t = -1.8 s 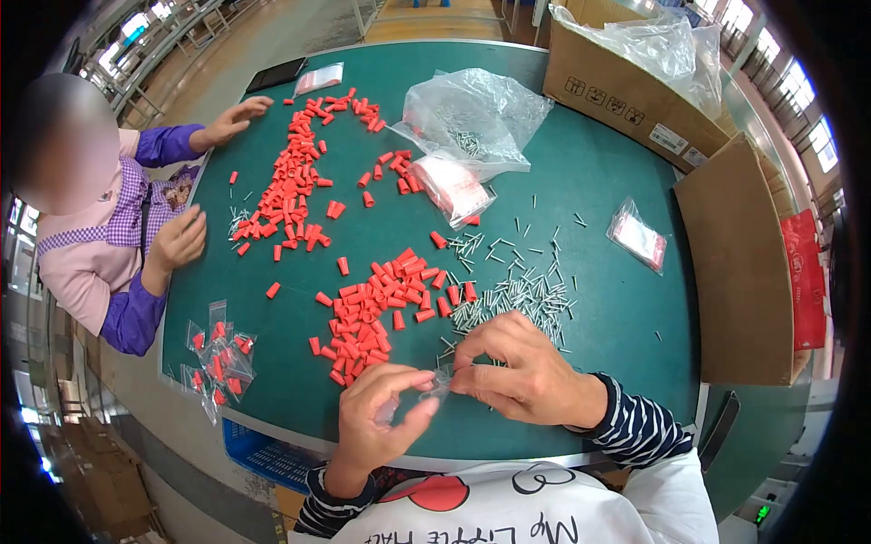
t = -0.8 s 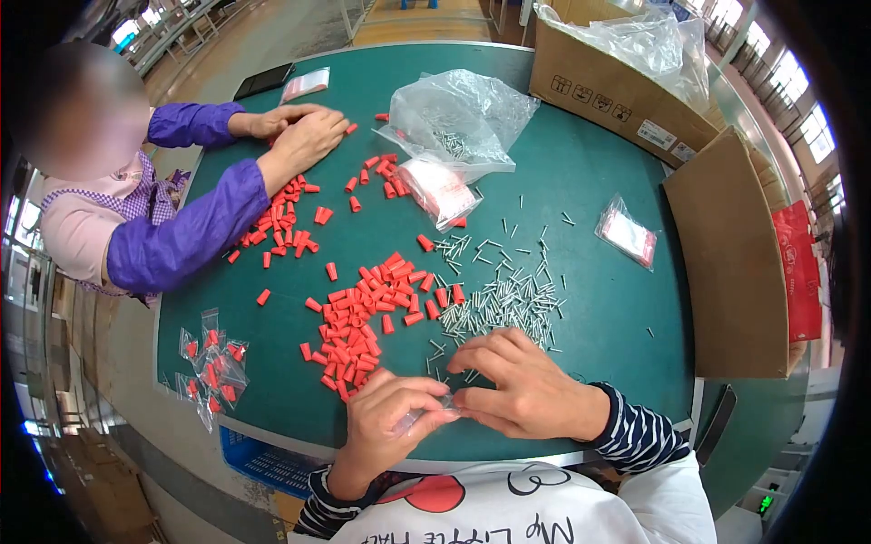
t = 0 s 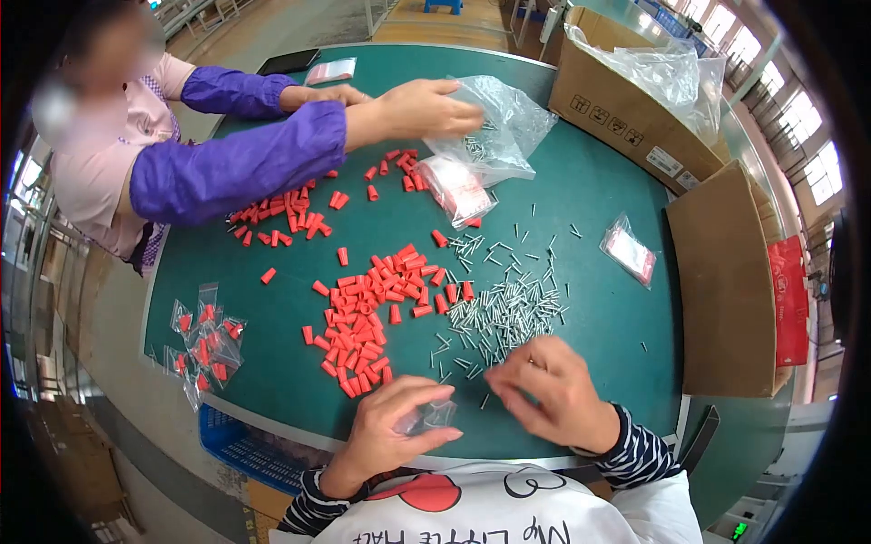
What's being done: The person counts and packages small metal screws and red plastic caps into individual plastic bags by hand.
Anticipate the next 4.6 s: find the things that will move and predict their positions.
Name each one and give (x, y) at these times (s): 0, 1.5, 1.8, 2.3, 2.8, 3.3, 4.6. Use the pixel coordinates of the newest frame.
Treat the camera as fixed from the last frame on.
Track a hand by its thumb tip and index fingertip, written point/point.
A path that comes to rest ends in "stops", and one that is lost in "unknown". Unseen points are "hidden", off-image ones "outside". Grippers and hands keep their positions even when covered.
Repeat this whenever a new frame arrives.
small clear zip bag: (438, 413) (421, 404) (420, 401) (414, 391) (410, 379) (415, 378) (418, 383)
bunch of empty clear zip bags: (407, 423) (389, 415) (389, 412) (386, 409) (384, 397) (386, 398) (366, 410)
red plastic cap: hidden hidden hidden hidden (413, 356) (415, 384) hidden
left hand: (456, 436)/(448, 392) (437, 421)/(415, 380) (438, 418)/(412, 379) (432, 406)/(408, 369) (430, 393)/(404, 356) (428, 393)/(405, 354) (402, 389)/(398, 382)
right hand: (502, 395)/(493, 381) (453, 398)/(452, 387) (444, 400)/(437, 384) (422, 318)/(409, 303) (427, 369)/(412, 350) (446, 376)/(427, 352) (434, 387)/(431, 379)

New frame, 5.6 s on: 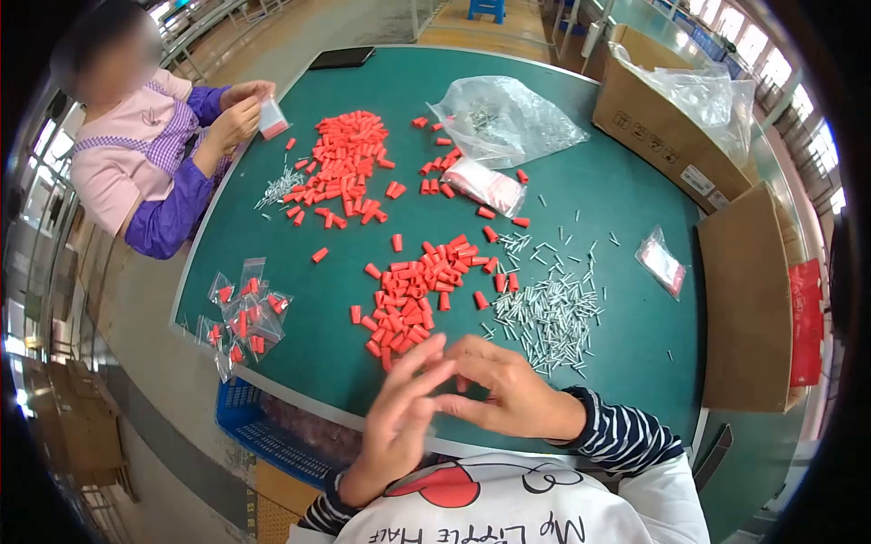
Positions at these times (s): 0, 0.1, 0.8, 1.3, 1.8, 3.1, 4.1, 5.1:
bunch of empty clear zip bags: (443, 418) (447, 421) (445, 373) (453, 363) (453, 359) (432, 394) (450, 395) (434, 386)
small clear zip bag: hidden hidden hidden hidden hidden (489, 365) (494, 383) (491, 364)
left hand: (428, 400)/(449, 364) (450, 386)/(470, 347) (469, 363)/(466, 353) (479, 356)/(469, 333) (475, 345)/(464, 334) (482, 376)/(479, 358) (506, 410)/(479, 387) (480, 387)/(474, 386)
right hand: (440, 400)/(437, 378) (452, 401)/(449, 376) (493, 369)/(490, 356) (501, 348)/(492, 339) (501, 339)/(492, 336) (510, 365)/(507, 349) (506, 391)/(503, 365) (520, 380)/(512, 369)

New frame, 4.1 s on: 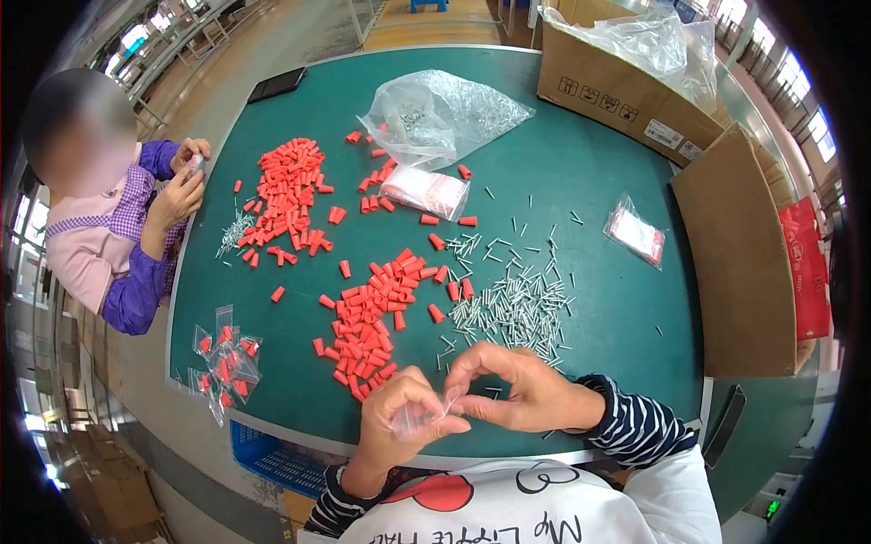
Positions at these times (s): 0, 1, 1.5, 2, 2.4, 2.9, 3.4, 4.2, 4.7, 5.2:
bunch of empty clear zip bags: (407, 420) (392, 412) (404, 424) (388, 438) (395, 433) (385, 418) (398, 413) stops
small clear zip bag: (448, 404) (444, 384) (443, 388) (441, 403) (432, 418) (415, 401) (425, 394) (421, 397) (418, 397) (418, 389)
left hand: (469, 428)/(435, 408) (439, 407)/(432, 407) (449, 412)/(443, 412) (433, 412)/(420, 398) (445, 430)/(433, 399) (436, 415)/(412, 392) (437, 408)/(415, 386) (446, 412)/(416, 386) (444, 410)/(415, 385) (441, 402)/(411, 377)
right hand: (460, 412)/(452, 387) (476, 398)/(462, 389) (469, 414)/(457, 399) (470, 430)/(451, 414) (466, 429)/(448, 420) (455, 355)/(455, 343) (434, 393)/(436, 380) (435, 333)/(431, 319) (429, 290)/(419, 277) (429, 378)/(408, 359)

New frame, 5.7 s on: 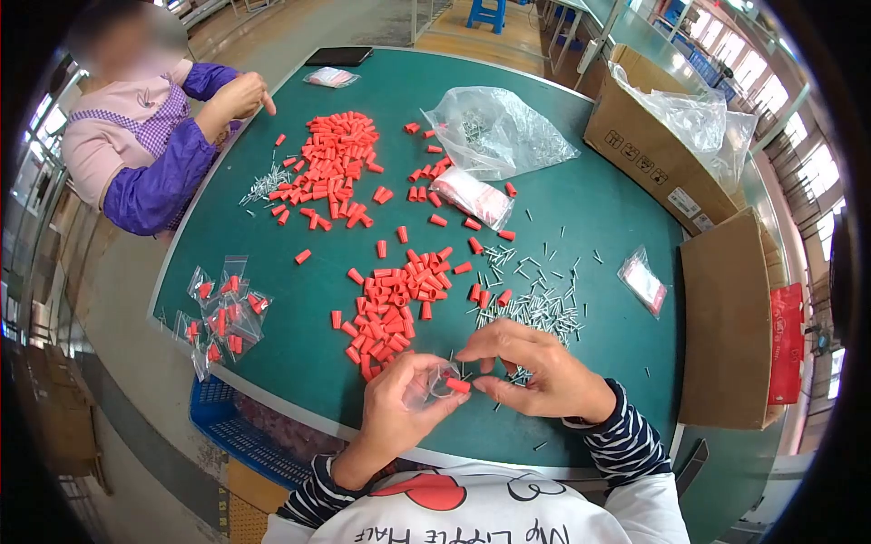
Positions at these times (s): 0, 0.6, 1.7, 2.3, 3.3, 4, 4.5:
bunch of empty clear zip bags: (416, 394) (425, 393) (430, 409) (426, 408) (413, 404) (417, 420) (286, 395)
small clear zip bag: (444, 382) (453, 378) (460, 392) (457, 388) (474, 376) (466, 401) (336, 439)
red plastic cap: (459, 386) (495, 427) (465, 392) (463, 388) hidden hidden (358, 459)
left hand: (456, 397)/(441, 366) (466, 394)/(452, 366) (471, 411)/(458, 382) (464, 402)/(456, 380) (452, 387)/(444, 381) (462, 405)/(458, 395) (251, 365)/(266, 353)
right hand: (487, 385)/(464, 354) (494, 380)/(478, 363) (530, 448)/(528, 438) (497, 394)/(488, 362) (487, 391)/(490, 372) (477, 407)/(480, 397) (360, 444)/(350, 429)

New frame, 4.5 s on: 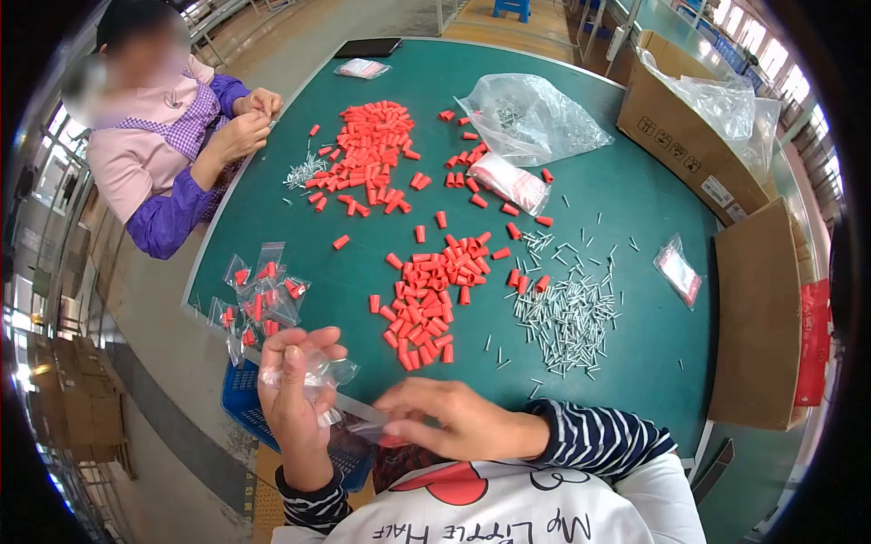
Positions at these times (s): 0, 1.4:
bunch of empty clear zip bags: (321, 377) (431, 378)
left hand: (288, 347)/(302, 335) (479, 377)/(465, 368)
right hand: (394, 427)/(385, 412) (518, 359)/(515, 338)

